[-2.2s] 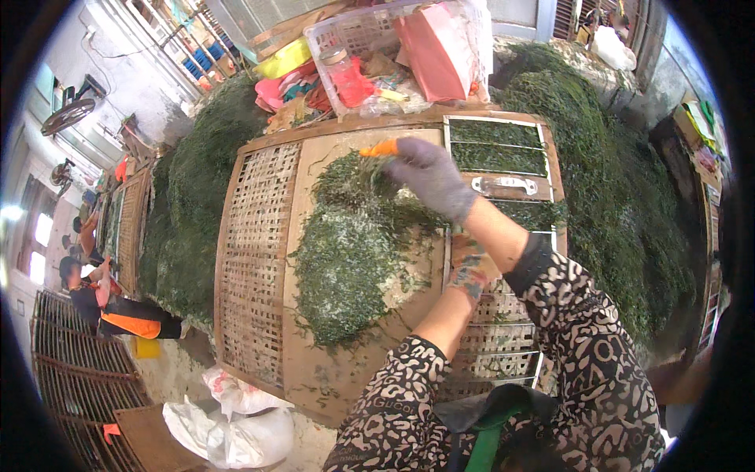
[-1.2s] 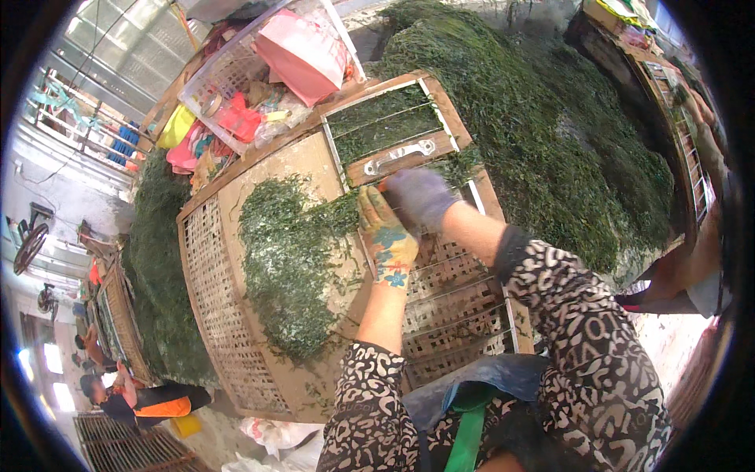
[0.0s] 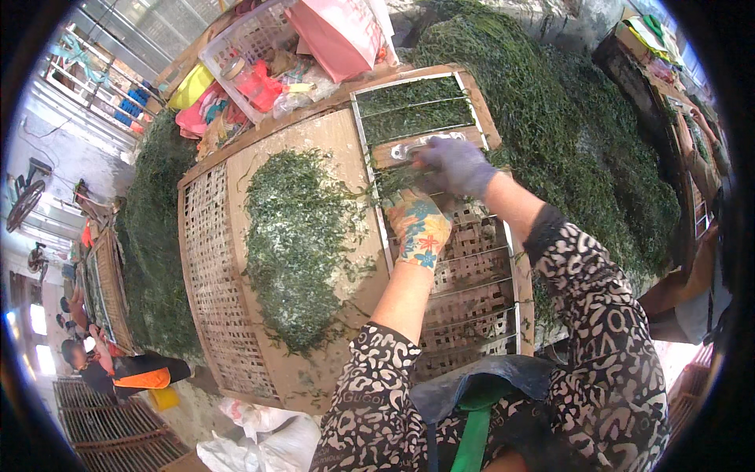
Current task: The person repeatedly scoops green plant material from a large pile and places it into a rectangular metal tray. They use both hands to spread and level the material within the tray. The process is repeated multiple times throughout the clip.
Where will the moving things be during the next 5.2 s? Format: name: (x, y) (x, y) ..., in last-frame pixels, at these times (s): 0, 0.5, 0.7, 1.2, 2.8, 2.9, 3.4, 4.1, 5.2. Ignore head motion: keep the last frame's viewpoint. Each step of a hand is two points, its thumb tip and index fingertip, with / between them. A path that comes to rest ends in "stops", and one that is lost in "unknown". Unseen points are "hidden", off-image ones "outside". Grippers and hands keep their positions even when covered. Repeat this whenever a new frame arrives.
bunch of green seaweed strands: (410, 181) (441, 178) (433, 177) (423, 182) (424, 178) (420, 179) (428, 178) (419, 179) (440, 171)
left hand: (445, 207)/(423, 191) (420, 209)/(393, 181) (431, 204)/(401, 175) (484, 205)/(477, 180) (406, 214)/(392, 188) (417, 216)/(399, 194) (419, 200)/(384, 150) (369, 192)/(351, 173) (399, 216)/(378, 186)
right hand: (425, 180)/(421, 165) (405, 195)/(396, 184) (472, 168)/(465, 139) (457, 179)/(455, 167) (420, 189)/(419, 180) (444, 180)/(443, 166) (450, 184)/(453, 173) (449, 186)/(452, 175) (400, 204)/(393, 193)

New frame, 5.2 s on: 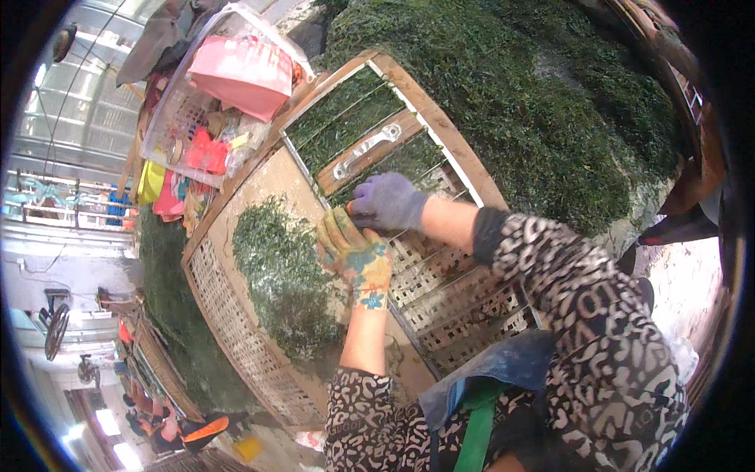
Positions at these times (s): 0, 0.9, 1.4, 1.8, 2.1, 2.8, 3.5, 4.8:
wooden press block with metal handle: (368, 151) (389, 177) stops
bunch of green seaweed strands: (392, 169) (365, 153) stops
bunch of green seaweed strands: hidden hidden hidden hidden (533, 127) hidden (580, 71) (591, 162)
left hand: (371, 227)/(337, 208) (385, 222)/(353, 201) (394, 221)/(360, 202) (431, 246)/(394, 227) (427, 249)/(389, 231) (421, 222)/(385, 208) (578, 171)/(573, 159) (604, 134)/(626, 124)
right hand: (368, 216)/(357, 208) (361, 187)/(380, 180) (420, 205)/(413, 161) (516, 165)/(519, 122) (541, 137)/(536, 122) unknown

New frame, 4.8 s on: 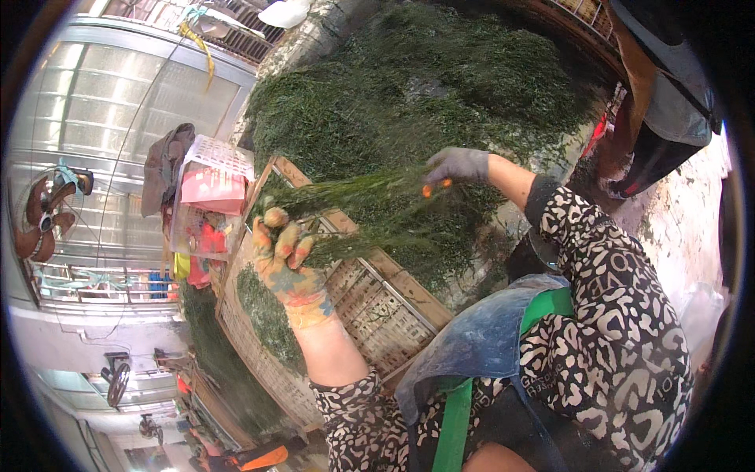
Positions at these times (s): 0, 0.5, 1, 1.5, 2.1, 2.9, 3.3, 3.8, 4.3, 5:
bunch of green seaweed strands: (348, 201) (388, 213) (394, 235) (344, 264) (342, 286) (315, 259) (304, 268) (325, 246) (316, 252) (336, 237)
left hand: (255, 225)/(267, 210) (355, 204)/(368, 202) (346, 213)/(357, 209) (315, 259)/(332, 255) (332, 312)/(332, 290) (296, 282)/(288, 276) (341, 259)/(320, 250) (340, 261)/(324, 251) (331, 266)/(312, 257) (352, 262)/(335, 256)
right hand: (419, 182)/(422, 181) (408, 240)/(392, 205) (454, 251)/(463, 244) (492, 153)/(499, 143) (340, 215)/(336, 220) (321, 252)/(321, 247) (288, 277)/(282, 269) (260, 309)/(255, 302) (336, 230)/(327, 231) (302, 286)/(296, 281)

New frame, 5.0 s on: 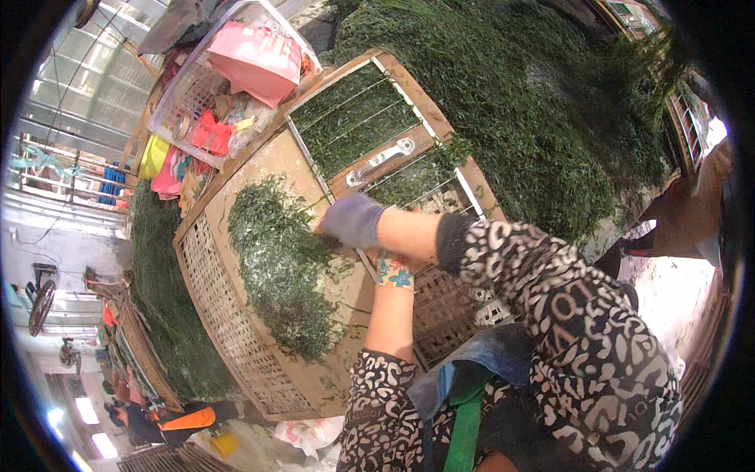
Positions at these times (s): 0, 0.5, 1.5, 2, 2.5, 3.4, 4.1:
bunch of green seaweed strands: (403, 183) (406, 181) (395, 193) (390, 191) (391, 192) (396, 189) (385, 193)
left hand: (399, 221)/(379, 207) (407, 225)/(387, 210) (472, 195)/(445, 170) (422, 198)/(411, 184) (446, 196)/(433, 172) (386, 236)/(350, 214) (373, 235)/(342, 218)
right hand: (348, 234)/(336, 224) (380, 212)/(374, 201) (423, 168)/(419, 157) (433, 172)/(431, 165) (479, 207)/(478, 195) (476, 215)/(477, 203) (408, 209)/(401, 196)

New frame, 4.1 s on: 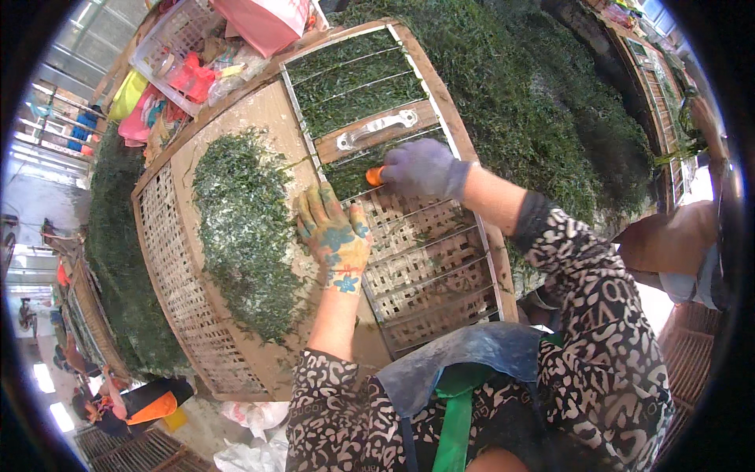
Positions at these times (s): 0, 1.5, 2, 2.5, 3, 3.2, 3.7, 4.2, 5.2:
wooden press block with metal handle: (376, 130) (376, 133) (384, 162) (392, 162) stops
bunch of green seaweed strands: (377, 163) (378, 169) (379, 133) stops
bunch of green seaweed strands: hidden hidden hidden (495, 143) (610, 39) (640, 22) (633, 39) (576, 196) (558, 175)
left hand: (353, 208)/(323, 184) (366, 201)/(330, 175) (385, 199)/(343, 173) (365, 206)/(328, 185) (368, 200)/(330, 178) (374, 195)/(332, 176) (609, 131)/(573, 68) (608, 158)/(607, 173) (562, 138)/(564, 143)
right hand: (395, 186)/(389, 171) (352, 146)/(363, 139) (355, 163)/(363, 158) (497, 166)/(493, 135) (628, 19)/outside unknown

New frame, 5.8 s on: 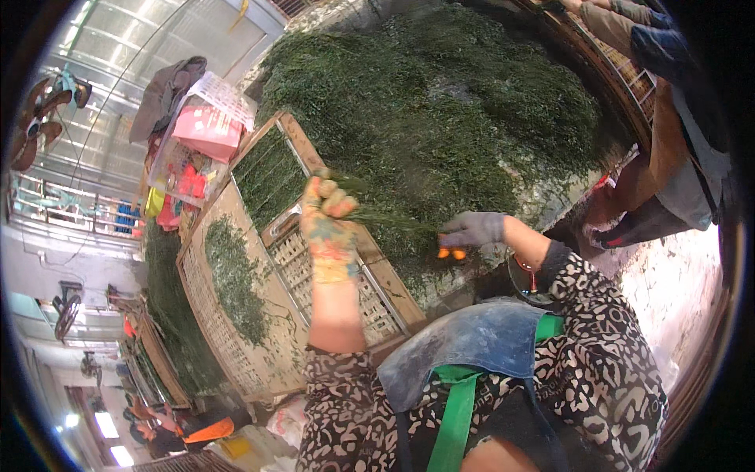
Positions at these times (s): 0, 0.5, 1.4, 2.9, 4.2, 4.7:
bunch of green seaweed strands: (383, 215) (413, 237) (319, 228) (284, 250) (298, 246) (301, 242)
left hand: (312, 180)/(323, 175) (387, 224)/(397, 231) (298, 243)/(300, 247) (323, 261)/(310, 251) (314, 255)/(306, 233) (336, 252)/(320, 241)
right hand: (441, 246)/(444, 254) (457, 171)/(457, 176) (347, 187)/(358, 182) (284, 254)/(274, 247) (283, 259)/(275, 248) (300, 246)/(294, 236)

